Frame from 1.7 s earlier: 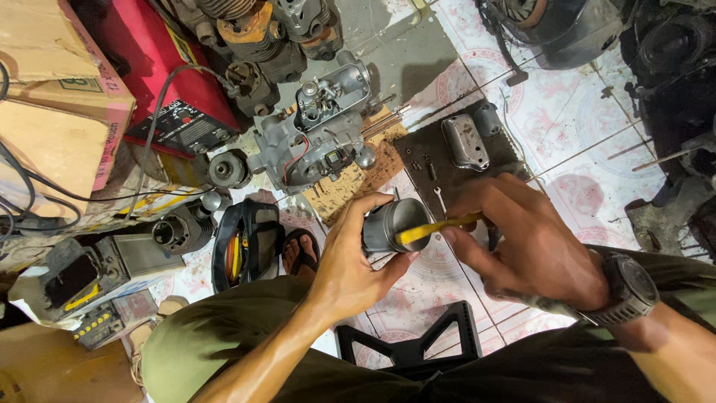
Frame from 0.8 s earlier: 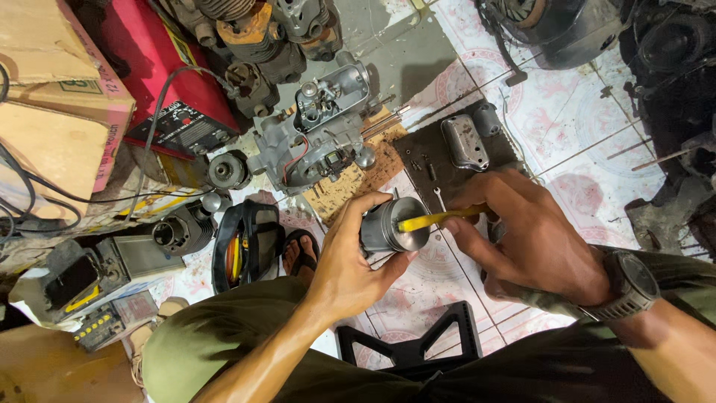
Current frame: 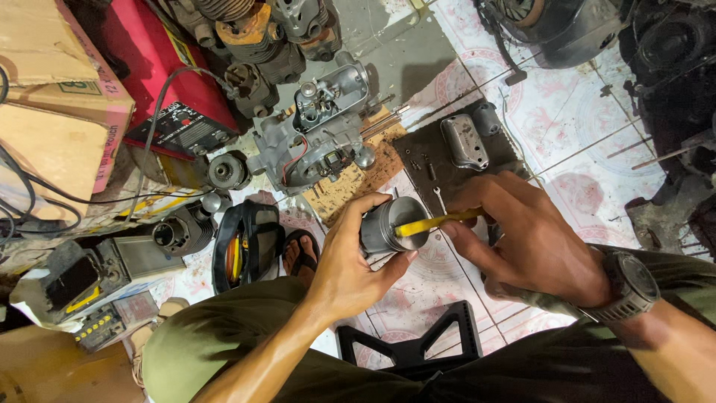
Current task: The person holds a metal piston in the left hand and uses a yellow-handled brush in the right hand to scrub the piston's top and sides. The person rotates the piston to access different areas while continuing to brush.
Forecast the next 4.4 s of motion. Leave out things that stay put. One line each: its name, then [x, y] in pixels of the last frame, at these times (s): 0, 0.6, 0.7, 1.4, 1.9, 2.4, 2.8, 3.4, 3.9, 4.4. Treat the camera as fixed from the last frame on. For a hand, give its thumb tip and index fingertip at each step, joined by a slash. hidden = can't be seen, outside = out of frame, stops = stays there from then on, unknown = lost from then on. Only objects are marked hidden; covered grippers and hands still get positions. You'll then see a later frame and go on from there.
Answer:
right hand: [449, 228]/[460, 215] [448, 236]/[450, 218] [449, 227]/[458, 210] [448, 235]/[452, 215] [449, 230]/[458, 211] [447, 240]/[449, 222] [447, 239]/[454, 223] [450, 229]/[456, 210] [448, 241]/[450, 223] [447, 240]/[449, 224]

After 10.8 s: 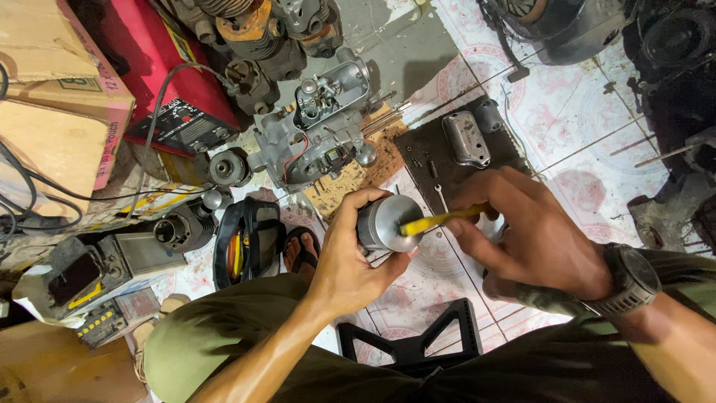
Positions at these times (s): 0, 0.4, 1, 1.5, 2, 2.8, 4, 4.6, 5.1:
yellow-handled brush: [445, 218] [445, 221] [450, 208] [451, 222] [452, 221] [455, 206] [454, 218] [454, 211] [454, 220]
right hand: [453, 225]/[457, 201] [454, 229]/[455, 205] [461, 218]/[466, 193] [462, 227]/[463, 203] [459, 229]/[464, 207] [468, 214]/[473, 196] [463, 226]/[466, 203] [462, 220]/[468, 203] [461, 228]/[464, 212]

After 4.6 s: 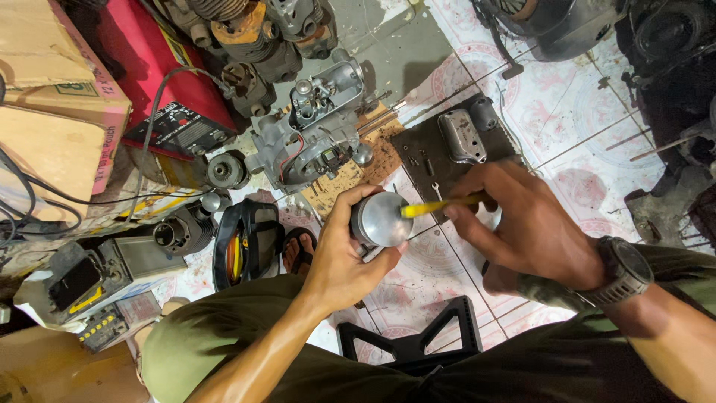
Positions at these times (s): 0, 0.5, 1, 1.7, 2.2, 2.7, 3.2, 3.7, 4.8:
yellow-handled brush: [444, 205] [444, 214] [453, 209] [459, 214] [455, 231] [459, 208] [457, 217] [456, 213] [458, 210]
right hand: [453, 213]/[458, 197] [452, 222]/[454, 206] [461, 217]/[465, 207] [466, 224]/[464, 206] [465, 239]/[470, 223] [467, 217]/[469, 201] [464, 227]/[468, 208] [466, 222]/[471, 204] [467, 218]/[471, 202]

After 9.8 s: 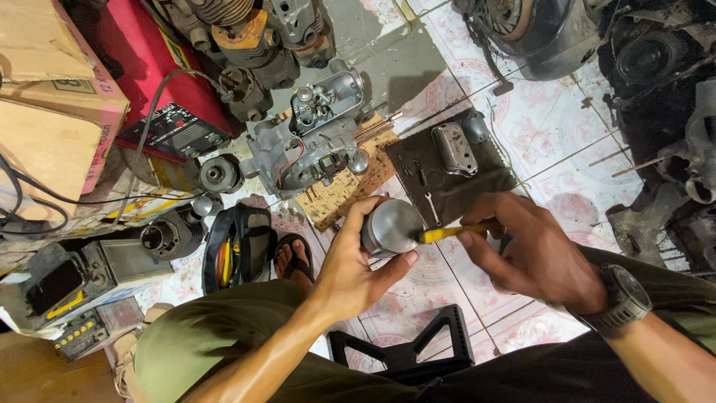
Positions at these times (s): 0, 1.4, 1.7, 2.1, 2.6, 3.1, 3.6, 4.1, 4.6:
yellow-handled brush: [459, 231] [459, 227] [460, 226] [462, 228] [453, 241] [456, 235] [458, 229] [455, 241] [453, 244]
right hand: [466, 239]/[472, 224] [467, 235]/[472, 226] [469, 235]/[477, 224] [469, 234]/[477, 224] [458, 247]/[465, 237] [463, 240]/[466, 229] [465, 235]/[473, 223] [460, 246]/[464, 235] [457, 250]/[461, 237]

